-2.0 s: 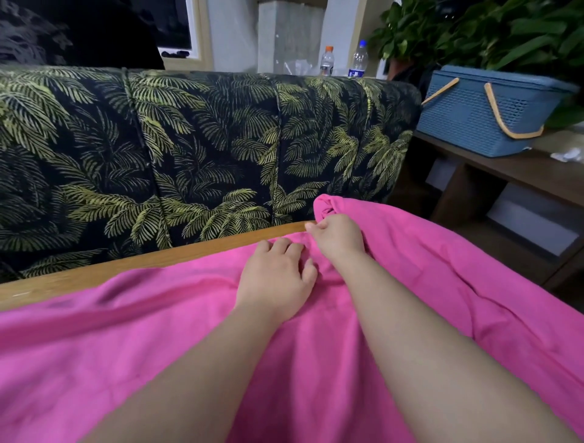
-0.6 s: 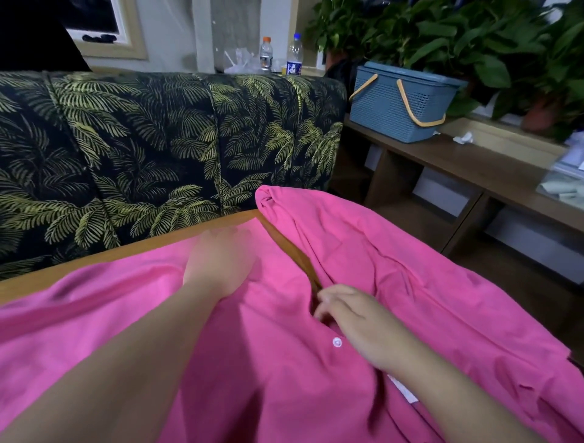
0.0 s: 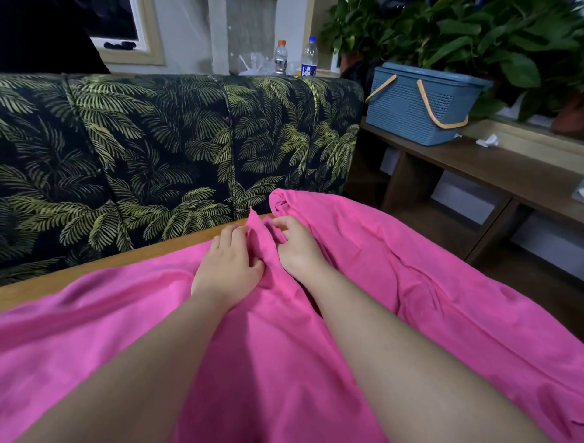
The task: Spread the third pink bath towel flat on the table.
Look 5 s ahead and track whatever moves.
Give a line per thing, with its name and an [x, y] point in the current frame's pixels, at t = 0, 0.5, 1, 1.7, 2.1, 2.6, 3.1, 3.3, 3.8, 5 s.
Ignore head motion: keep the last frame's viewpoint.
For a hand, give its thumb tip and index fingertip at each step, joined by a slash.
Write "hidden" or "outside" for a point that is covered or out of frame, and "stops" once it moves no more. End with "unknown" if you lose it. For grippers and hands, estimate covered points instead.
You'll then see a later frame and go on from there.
pink bath towel: [237, 375] [234, 376] [236, 373] [239, 390] outside outside outside outside outside outside
left hand: [255, 260]/[246, 228] [251, 257]/[244, 237] [258, 254]/[251, 239] [286, 264]/[277, 243] [316, 289]/[294, 256] [316, 288]/[301, 258] [363, 377]/[347, 351] [360, 390]/[350, 347] stops
right hand: [263, 239]/[265, 225] [279, 250]/[277, 220] [295, 245]/[290, 233] [332, 310]/[334, 286] [389, 420]/[388, 355] [449, 435]/[457, 408] outside outside outside outside

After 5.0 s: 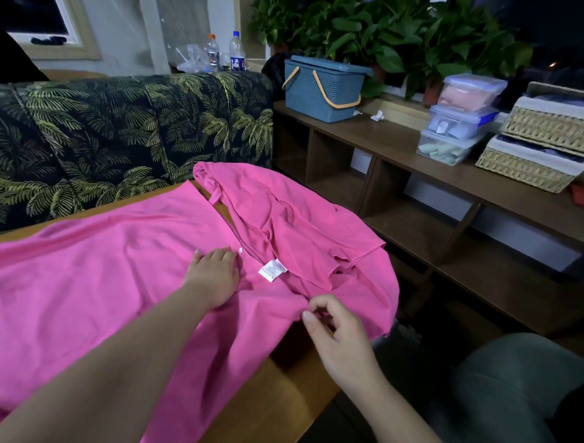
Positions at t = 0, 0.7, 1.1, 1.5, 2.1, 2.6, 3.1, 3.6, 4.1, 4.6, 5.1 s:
pink bath towel: [105, 292] [111, 294] [117, 296] [127, 299] [115, 304] [78, 342] [94, 320] [112, 308] [114, 306] [114, 342] [98, 364]
left hand: [234, 263]/[233, 248] [235, 265]/[235, 246] [248, 270]/[238, 247] [247, 270]/[237, 246] [247, 271]/[238, 248] [231, 310]/[231, 278] [243, 257]/[226, 265] [237, 260]/[252, 253] [260, 270]/[243, 242] [277, 307]/[266, 283] [288, 321]/[272, 287]
right hand: [301, 313]/[303, 314] [323, 379]/[329, 342] [328, 367]/[330, 360] [364, 342]/[354, 354] [360, 363]/[397, 390] [287, 327]/[292, 319] [272, 308]/[272, 301] [284, 301]/[301, 313] [312, 335]/[316, 313] [367, 375]/[371, 391] [380, 379]/[377, 380]

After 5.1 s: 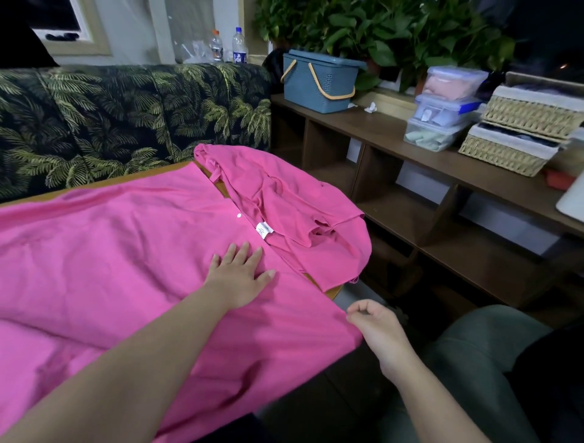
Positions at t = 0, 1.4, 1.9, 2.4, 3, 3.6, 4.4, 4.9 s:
pink bath towel: [109, 288] [23, 359] [46, 335] [110, 289] [100, 274] [99, 270] [118, 254] [115, 254]
left hand: [271, 270]/[259, 245] outside/[147, 426] [147, 372]/[138, 387] [122, 245]/[115, 226] [64, 206]/[47, 195] [92, 220]/[95, 213] [79, 194]/[73, 199] [77, 177]/[64, 194]
right hand: [347, 317]/[344, 318] [252, 364]/[246, 328] [243, 303]/[248, 309] [171, 222]/[170, 207] [163, 193]/[173, 180] [169, 189]/[177, 179] [187, 168]/[194, 175] [193, 155]/[194, 161]

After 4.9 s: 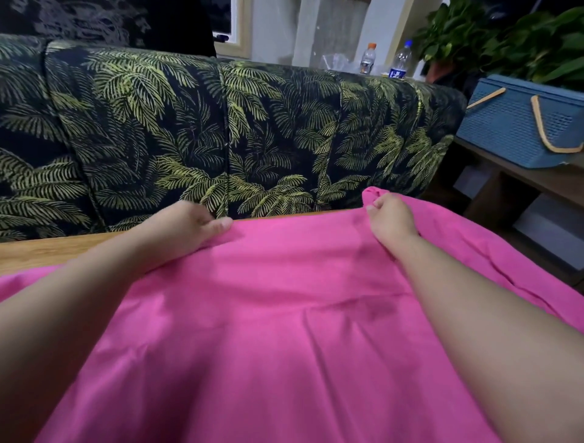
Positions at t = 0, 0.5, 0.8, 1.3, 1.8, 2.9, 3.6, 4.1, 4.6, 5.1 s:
pink bath towel: [246, 347] [256, 348] [252, 347] [232, 353] [188, 398] [175, 407] [89, 436] outside outside outside
left hand: [233, 220]/[209, 241] [216, 240]/[199, 259] [210, 238]/[194, 245] [206, 238]/[181, 236] [32, 293]/[12, 307] outside outside outside outside outside
right hand: [372, 206]/[371, 216] [369, 220]/[371, 222] [369, 222]/[371, 218] [233, 245]/[226, 243] [201, 260]/[211, 244] [204, 250]/[206, 241] [35, 289]/[44, 279] [8, 288]/[34, 277] stops

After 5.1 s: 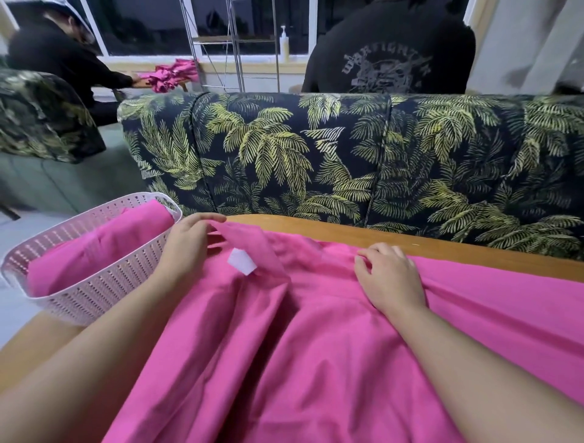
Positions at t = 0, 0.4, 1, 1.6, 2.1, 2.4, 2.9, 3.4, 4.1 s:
pink bath towel: [365, 375] [366, 377] [367, 376] [366, 371] [369, 370] [365, 368] [368, 358] stops
left hand: [210, 224]/[227, 218] [208, 229]/[218, 206] [256, 255]/[226, 268] [242, 239]/[250, 226] [254, 223]/[238, 248] [260, 253]/[254, 244] [245, 223]/[251, 229] [250, 221]/[247, 227] [236, 225]/[238, 218]

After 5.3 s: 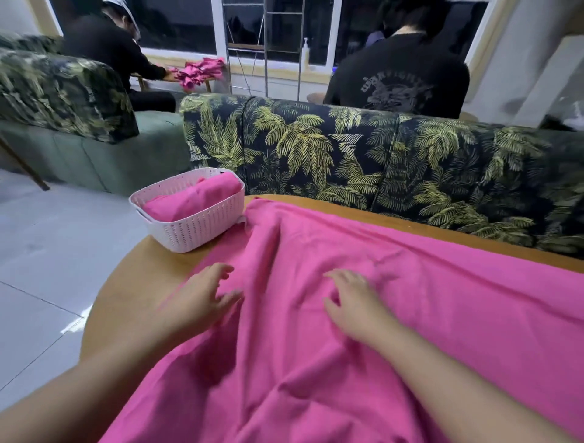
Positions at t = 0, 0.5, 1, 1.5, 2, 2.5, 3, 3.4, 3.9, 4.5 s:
pink bath towel: [406, 315] [407, 368] [407, 368] [412, 414] [462, 416] [455, 405] outside outside [452, 434] outside
left hand: [243, 290]/[234, 266] [180, 381]/[183, 366] [104, 353]/[103, 341] outside/[104, 400] [125, 297]/[112, 268] [229, 409]/[241, 378] [214, 380]/[217, 363] [228, 404]/[242, 372] [267, 371]/[259, 372] [241, 402]/[247, 379]
right hand: [327, 292]/[325, 267] [291, 359]/[292, 325] [290, 352]/[294, 325] outside [373, 404]/[379, 404] outside outside outside outside outside

